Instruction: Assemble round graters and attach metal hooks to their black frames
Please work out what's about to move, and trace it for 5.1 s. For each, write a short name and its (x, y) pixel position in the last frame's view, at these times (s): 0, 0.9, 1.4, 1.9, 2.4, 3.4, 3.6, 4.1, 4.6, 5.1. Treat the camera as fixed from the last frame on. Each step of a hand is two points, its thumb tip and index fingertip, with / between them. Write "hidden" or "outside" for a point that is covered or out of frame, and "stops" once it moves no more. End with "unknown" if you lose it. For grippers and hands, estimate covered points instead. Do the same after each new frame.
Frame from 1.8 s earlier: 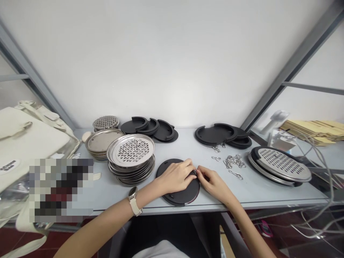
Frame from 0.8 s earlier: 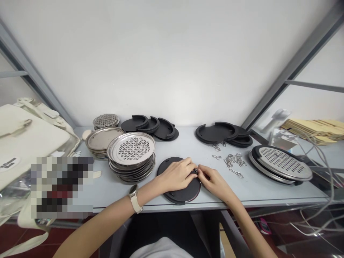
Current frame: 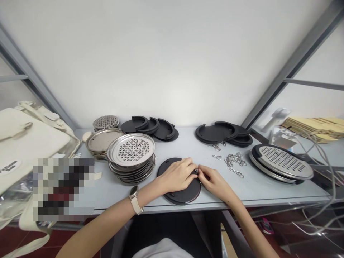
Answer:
left hand: (197, 176)/(199, 171) (194, 174)/(198, 170) (194, 175)/(199, 170) (195, 175)/(200, 172) (194, 175)/(199, 172) (194, 174)/(199, 172) (194, 175)/(199, 171) (194, 175)/(201, 165) (194, 175)/(201, 167) (194, 175)/(200, 168)
right hand: (198, 171)/(201, 179) (197, 170)/(195, 176) (198, 171)/(196, 177) (197, 171)/(196, 176) (197, 170)/(196, 175) (197, 170)/(193, 173) (198, 170)/(193, 174) (197, 169)/(201, 177) stops

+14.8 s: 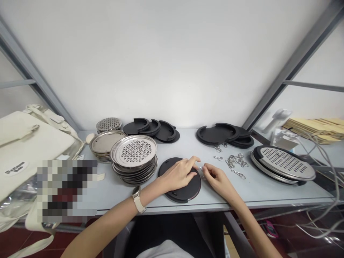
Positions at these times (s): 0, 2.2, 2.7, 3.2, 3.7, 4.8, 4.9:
right hand: (203, 167)/(210, 176) (199, 172)/(207, 180) (199, 172)/(207, 180) (199, 171)/(207, 180) (200, 170)/(207, 179) (198, 172)/(205, 182) (199, 172)/(206, 182)

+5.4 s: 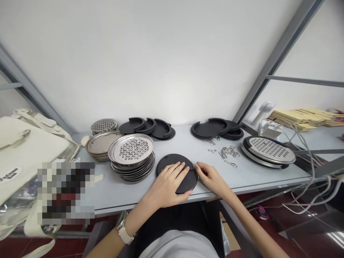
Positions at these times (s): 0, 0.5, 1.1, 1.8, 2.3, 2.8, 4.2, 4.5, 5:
right hand: (195, 166)/(202, 175) (196, 169)/(201, 175) (197, 166)/(199, 171) (203, 161)/(203, 169) (195, 167)/(201, 174) stops

